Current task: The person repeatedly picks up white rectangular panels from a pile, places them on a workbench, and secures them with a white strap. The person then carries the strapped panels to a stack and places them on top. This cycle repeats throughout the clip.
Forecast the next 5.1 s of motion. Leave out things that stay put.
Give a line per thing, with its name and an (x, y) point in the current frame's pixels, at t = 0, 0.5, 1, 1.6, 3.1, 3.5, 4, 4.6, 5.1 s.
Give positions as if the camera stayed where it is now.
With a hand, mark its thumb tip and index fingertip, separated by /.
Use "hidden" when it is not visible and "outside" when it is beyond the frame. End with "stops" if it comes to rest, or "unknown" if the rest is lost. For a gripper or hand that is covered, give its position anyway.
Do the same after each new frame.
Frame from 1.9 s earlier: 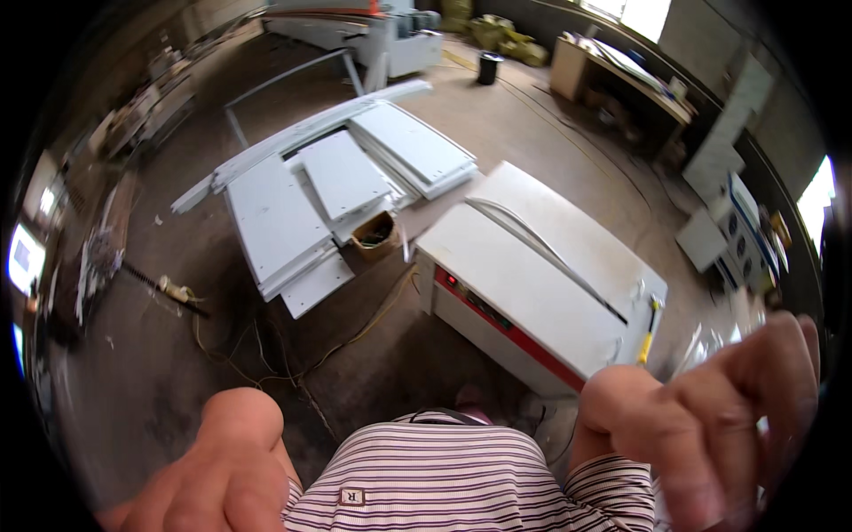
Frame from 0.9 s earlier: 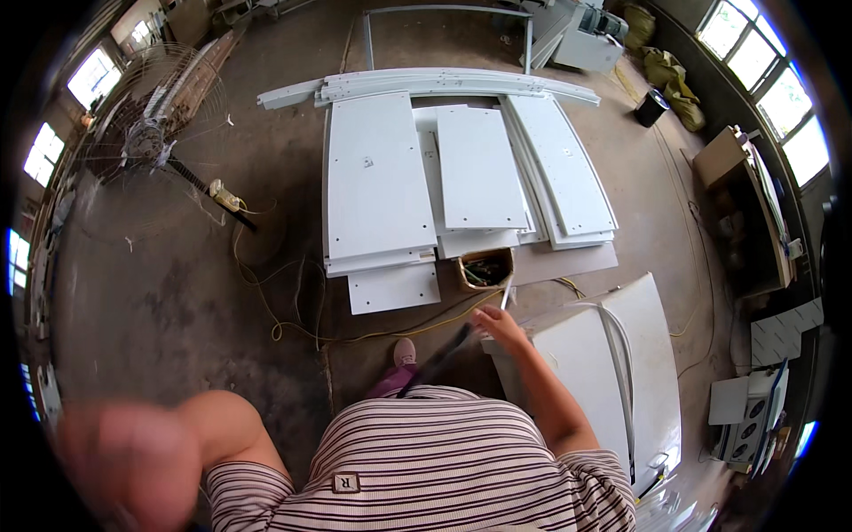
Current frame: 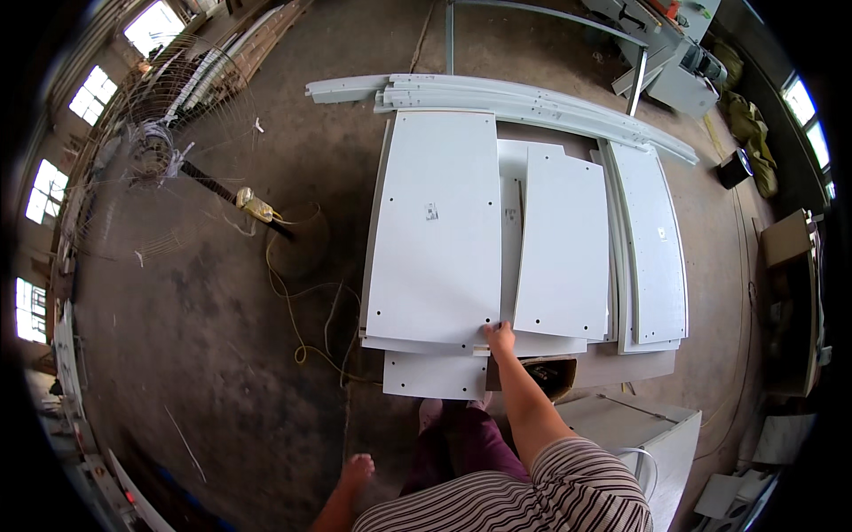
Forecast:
wide white panel: (435, 223) (435, 230) (434, 285) (441, 366) outside stops
wide white panel: hidden hidden (428, 163) (428, 163) (428, 163) (428, 163) (415, 239) (388, 276) (400, 373)
left hand: (364, 456)/(369, 457) (380, 332)/(367, 324) (372, 394)/(366, 396) (362, 425)/(379, 428) (515, 505)/(510, 501) (370, 392)/(373, 394) (371, 317)/(367, 323) (357, 383)/(359, 393) (328, 415)/(349, 426)
right hand: (485, 326)/(500, 326) (492, 332)/(501, 331) (487, 388)/(498, 395) (531, 406)/(527, 421) outside (545, 517)/(543, 514) (500, 449)/(500, 448) (522, 383)/(530, 380) (503, 381)/(499, 394)

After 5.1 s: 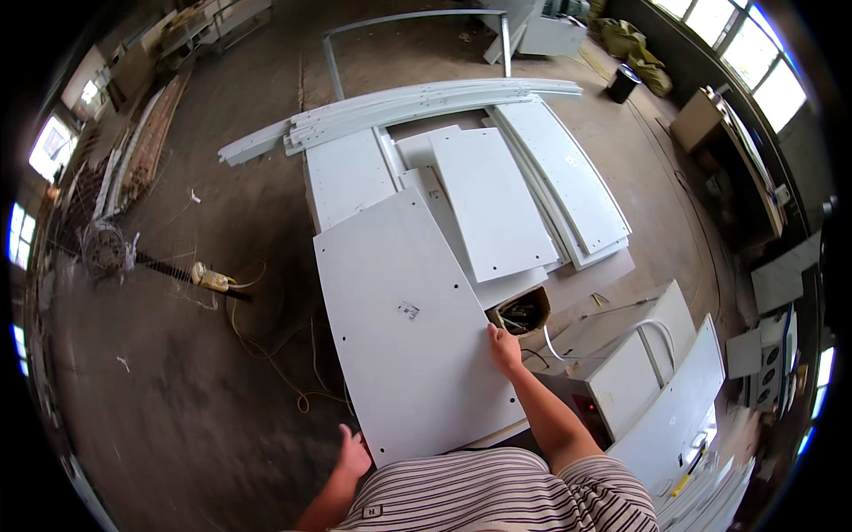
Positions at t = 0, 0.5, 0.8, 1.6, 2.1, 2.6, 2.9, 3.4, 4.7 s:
wide white panel: (406, 326) (540, 328) (641, 388) (653, 418) (652, 431) (650, 449) (651, 447) (660, 452) (660, 452)
white plastic strap: (660, 332) (660, 332) (660, 332) (660, 332) (660, 332) (660, 332) (658, 353) (705, 364) (687, 415)
left hand: (359, 430)/(381, 432) (420, 404)/(433, 400) (555, 406)/(553, 407) (593, 415)/(588, 413) (593, 440)/(587, 439) (619, 429)/(608, 431) (665, 336)/(660, 341) (696, 395)/(685, 403) (727, 450)/(731, 435)
right hand: (490, 325)/(493, 340) (608, 387)/(594, 393) (653, 457)/(637, 460) (626, 492)/(610, 494) (619, 512)/(606, 508) outside/(594, 528) outside/(596, 528) (625, 523)/(632, 521) (682, 459)/(684, 455)

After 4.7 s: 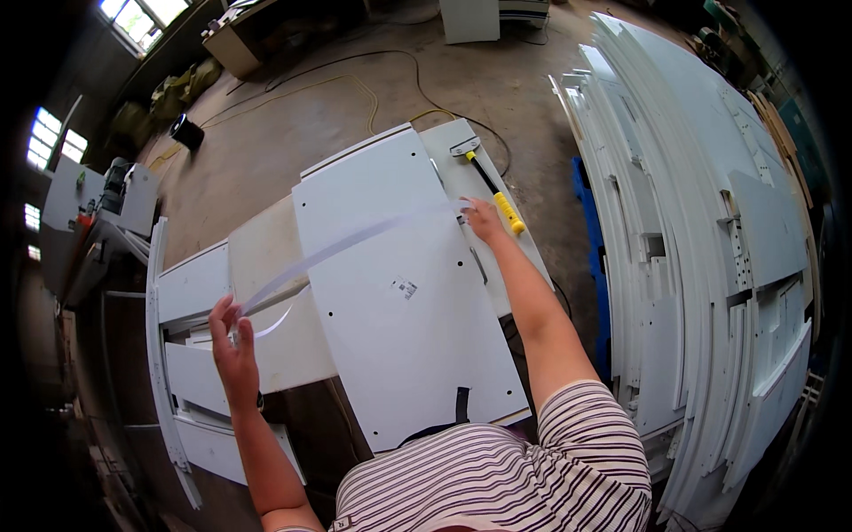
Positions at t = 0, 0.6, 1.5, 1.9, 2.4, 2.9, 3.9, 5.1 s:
wide white panel: (395, 286) (407, 283) (410, 275) (413, 271) (409, 280) (386, 249) (390, 220) (378, 232)
white plastic strap: (349, 241) (385, 239) (385, 239) (385, 239) (385, 239) (359, 202) (354, 177) (354, 177)
white plastic strap: hidden hidden hidden hidden hidden hidden (272, 321) (371, 220)
left hand: (243, 320)/(232, 303) (382, 436)/(378, 430) (390, 417)/(390, 410) (393, 419)/(398, 418) (398, 431)/(405, 433) (357, 394)/(365, 397) (272, 309)/(276, 320) (204, 270)/(220, 291)
right hand: (464, 208)/(462, 201) (519, 360)/(524, 360) (525, 352)/(522, 355) (531, 348)/(529, 349) (536, 349)/(534, 351) (504, 317)/(508, 324) (497, 298)/(511, 293) (501, 195)/(503, 187)

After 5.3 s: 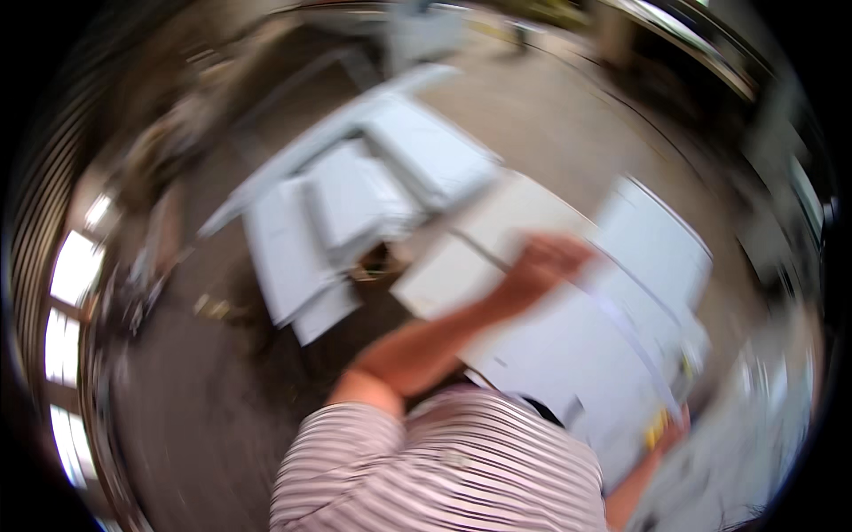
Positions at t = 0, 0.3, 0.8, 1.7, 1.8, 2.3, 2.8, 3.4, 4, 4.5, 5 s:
wide white panel: (599, 326) (599, 326) (599, 326) (607, 302) (610, 303) (608, 301) (597, 302) (600, 303) (599, 351) (652, 414) (718, 498)
white plastic strap: (639, 283) (639, 283) (639, 283) (639, 283) (639, 283) (639, 283) (639, 283) (638, 266) (644, 314) (701, 393) hidden
white plastic strap: (632, 339) (595, 316) (589, 308) (597, 334) (597, 334) (597, 334) (597, 334) (599, 329) (591, 384) (636, 456) outside
left hand: (572, 266)/(577, 256) (546, 191)/(531, 228) (600, 247)/(573, 272) (497, 342)/(489, 345) (501, 344)/(493, 347) (493, 341)/(486, 345) (480, 312)/(478, 319) (497, 317)/(490, 321) (530, 303)/(540, 324) (597, 362)/(600, 374) (712, 451)/(702, 456)
right hand: (674, 393)/(677, 386) (668, 387)/(668, 383) (635, 369)/(639, 366) (598, 430)/(595, 437) (599, 429)/(595, 436) (598, 421)/(593, 431) (590, 413)/(583, 420) (608, 402)/(596, 413) (596, 456)/(575, 467) (614, 530)/outside outside

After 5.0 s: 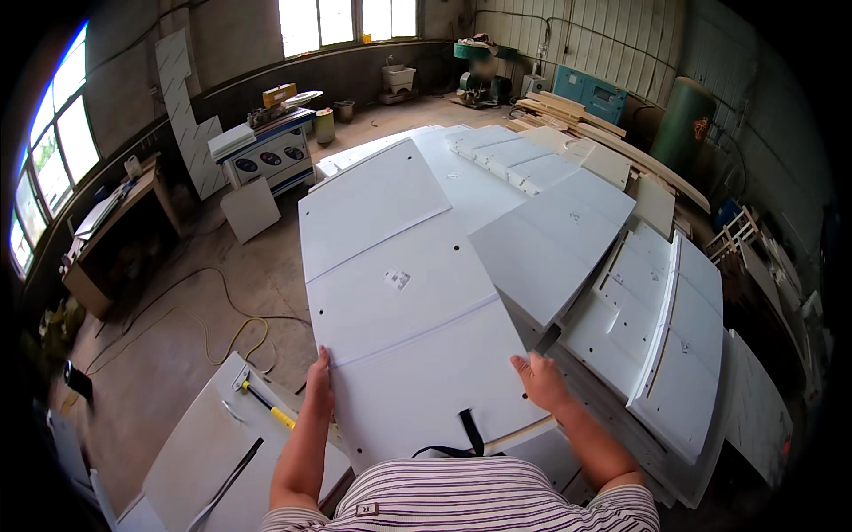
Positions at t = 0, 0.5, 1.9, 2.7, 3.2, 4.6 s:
wide white panel: (399, 295) (424, 226) (426, 191) hidden hidden hidden
white plastic strap: (378, 242) (404, 180) (389, 158) hidden hidden hidden
white plastic strap: (415, 334) (424, 227) (422, 187) hidden hidden hidden
left hand: (322, 348)/(339, 351) (349, 232)/(361, 247) (419, 260)/(421, 273) (374, 466)/(376, 466) outside outside
right hand: (512, 359)/(528, 372) (517, 243)/(526, 268) (454, 242)/(462, 222) (454, 241)/(455, 235) (336, 469)/(321, 461) outside

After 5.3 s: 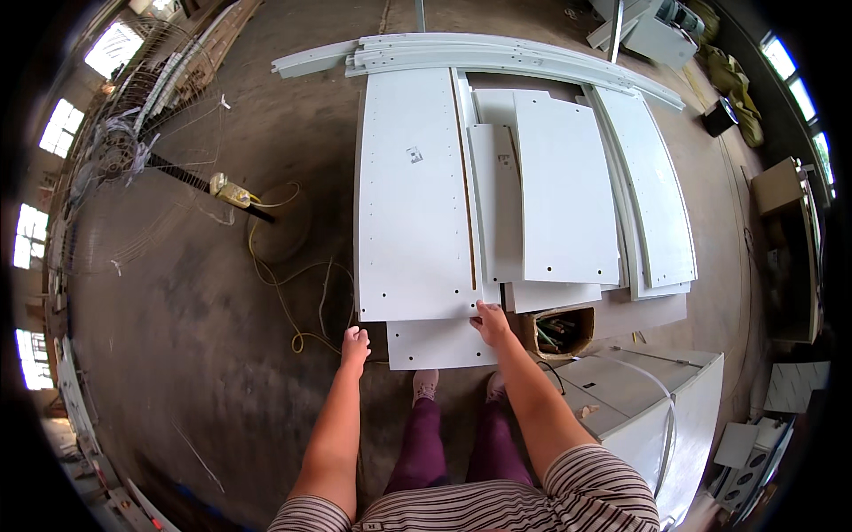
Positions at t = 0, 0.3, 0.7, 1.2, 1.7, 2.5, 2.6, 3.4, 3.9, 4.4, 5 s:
long white grooved panel: (415, 186) (412, 192) (410, 175) (428, 249) (469, 277) (623, 472) (624, 485) (651, 488) stops
long white grooved panel: (655, 184) (655, 184) (655, 184) (655, 184) (655, 184) (655, 184) (655, 184) (655, 184) (655, 184) (659, 196) (673, 210)
left hand: (364, 330)/(360, 328) (340, 309)/(339, 317) (315, 262)/(333, 268) (339, 403)/(355, 401) (339, 414)/(352, 412) (586, 518)/(570, 518) outside (471, 360)/(469, 362) (477, 336)/(470, 346) (493, 360)/(486, 374) (620, 242)/(607, 260)
right hand: (477, 303)/(474, 306) (483, 318)/(480, 322) (530, 291)/(520, 294) (523, 267)/(510, 293) (561, 303)/(556, 321) outside outside (647, 396)/(639, 394) (679, 301)/(674, 301) (681, 278)/(676, 281) (693, 323)/(687, 335)

